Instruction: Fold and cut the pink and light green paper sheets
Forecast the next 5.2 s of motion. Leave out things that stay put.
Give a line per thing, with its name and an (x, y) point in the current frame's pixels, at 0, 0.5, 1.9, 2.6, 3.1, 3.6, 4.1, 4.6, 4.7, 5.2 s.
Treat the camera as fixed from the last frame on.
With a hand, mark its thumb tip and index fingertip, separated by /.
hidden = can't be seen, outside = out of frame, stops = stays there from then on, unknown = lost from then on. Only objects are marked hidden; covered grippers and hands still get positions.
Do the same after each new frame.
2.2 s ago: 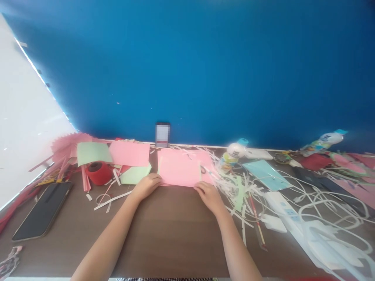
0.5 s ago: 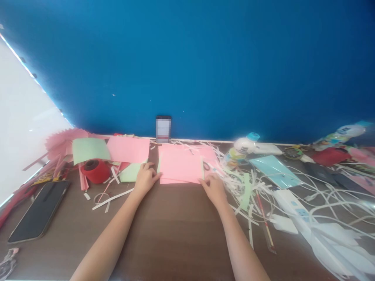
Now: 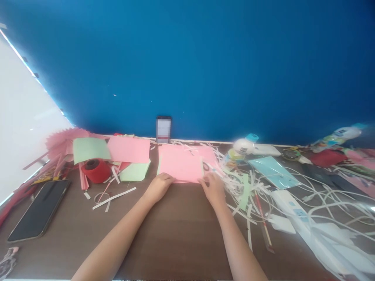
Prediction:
pink paper sheet with light green edges: (180, 168) (181, 168) (181, 168) (180, 169) (181, 169) (185, 179) (178, 197) (183, 197) (183, 196) (183, 200)
left hand: (172, 182)/(178, 182) (169, 178)/(172, 178) (176, 188)/(180, 180) (174, 190)/(178, 179) (172, 189)/(177, 179) (159, 174)/(162, 172) (158, 172)/(159, 176) (150, 175)/(157, 175) (151, 175)/(158, 172) (160, 176)/(166, 178)
right hand: (200, 178)/(203, 181) (189, 181)/(190, 185) (185, 182)/(185, 177) (192, 194)/(191, 182) (202, 188)/(198, 184) (215, 178)/(208, 176) (201, 182)/(198, 184) (205, 186)/(201, 187) (207, 186)/(201, 186) (198, 183)/(195, 180)

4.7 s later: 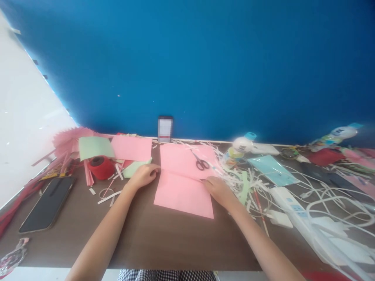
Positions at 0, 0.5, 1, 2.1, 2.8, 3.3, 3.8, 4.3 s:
pink paper sheet with light green edges: (184, 192) (185, 196) (185, 197) (184, 200) (182, 192) (180, 192) (181, 197) (178, 200)
left hand: (153, 172)/(160, 170) (162, 173)/(168, 175) (165, 176)/(168, 179) (168, 176)/(168, 174) (166, 173)/(165, 171) (164, 171)/(162, 169) (169, 173)/(165, 174) (171, 176)/(170, 173)
right hand: (208, 183)/(202, 183) (199, 180)/(196, 177) (199, 183)/(196, 184) (198, 185)/(199, 187) (203, 179)/(204, 179) (205, 179)/(206, 179) (185, 180)/(184, 180) (183, 180)/(181, 181)

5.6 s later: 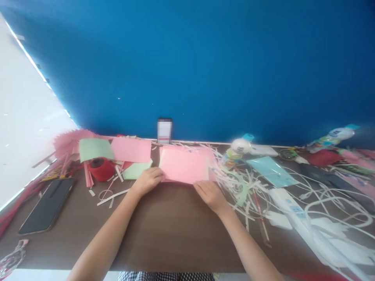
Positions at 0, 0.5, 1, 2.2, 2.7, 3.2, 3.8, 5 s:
pink paper sheet with light green edges: (185, 167) (182, 172) (182, 174) (182, 174) (182, 173) (182, 173) (181, 173) (185, 195)
left hand: (161, 177)/(165, 178) (170, 183)/(170, 185) (167, 181)/(165, 182) (165, 181)/(173, 181) (170, 188)/(176, 180) (177, 192)/(178, 179) (171, 183)/(174, 182) (175, 181)/(163, 180)
right hand: (200, 187)/(194, 185) (192, 187)/(188, 188) (195, 186)/(197, 190) (199, 180)/(205, 185) (182, 192)/(177, 181) (189, 195)/(184, 182) (200, 187)/(192, 185) (194, 179)/(192, 175)

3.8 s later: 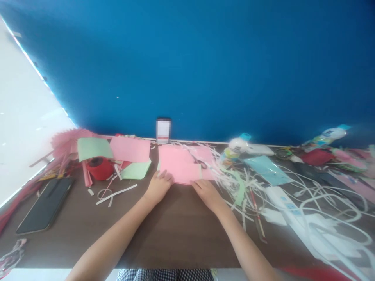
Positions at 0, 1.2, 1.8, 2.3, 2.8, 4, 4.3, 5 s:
pink paper sheet with light green edges: (179, 172) (184, 193) (181, 199) (180, 199) (183, 198) (181, 197) (180, 194) (176, 189)
left hand: (170, 182)/(172, 181) (174, 180)/(162, 179) (171, 182)/(173, 180) (171, 182)/(171, 182) (172, 182)/(170, 183) (170, 174)/(169, 177) (166, 172)/(165, 176) (170, 174)/(168, 176)
right hand: (198, 186)/(190, 183) (193, 177)/(190, 174) (181, 181)/(179, 184) (182, 181)/(182, 186) (181, 180)/(180, 183) (185, 180)/(184, 183) (191, 178)/(190, 181) (196, 175)/(195, 177)

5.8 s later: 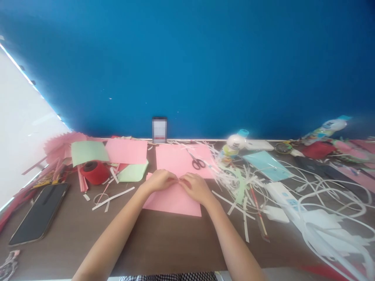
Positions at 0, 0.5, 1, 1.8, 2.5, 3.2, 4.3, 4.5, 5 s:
pink paper sheet with light green edges: (173, 197) (174, 195) (178, 191) (177, 191) (177, 192) (177, 196) (179, 191) (181, 197) (182, 198)
left hand: (177, 180)/(178, 184) (171, 179)/(167, 182) (164, 177)/(158, 181) (159, 176)/(159, 181) (160, 178)/(163, 179) (164, 179)/(163, 176) (164, 177)/(165, 180) (168, 180)/(169, 182) (166, 181)/(166, 182)
right hand: (181, 181)/(179, 183) (191, 178)/(190, 184) (195, 176)/(194, 173) (189, 181)/(183, 184) (195, 185)/(188, 184) (191, 185)/(193, 187) (197, 178)/(196, 176) (183, 183)/(181, 179) (180, 182)/(179, 187)

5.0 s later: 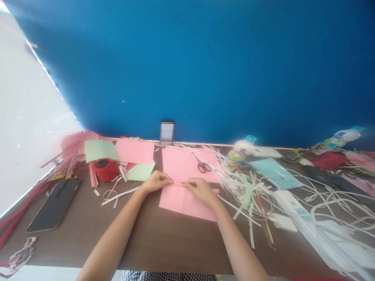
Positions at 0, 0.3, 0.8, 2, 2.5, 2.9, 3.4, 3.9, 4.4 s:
pink paper sheet with light green edges: (187, 200) (187, 199) (185, 195) (183, 186) (184, 183) (184, 182) (184, 180) stops
left hand: (173, 182)/(173, 183) (171, 180)/(171, 183) (169, 178)/(169, 181) (180, 177)/(180, 178) (170, 187)/(170, 188) (168, 185)/(165, 187) (165, 179)/(159, 184) stops
right hand: (186, 184)/(185, 189) (190, 184)/(188, 189) (199, 182)/(200, 186) (196, 180)/(195, 178) (199, 191)/(195, 194) (199, 190)/(200, 195) (200, 187)/(203, 192) (199, 185)/(209, 192) (189, 189)/(179, 181)

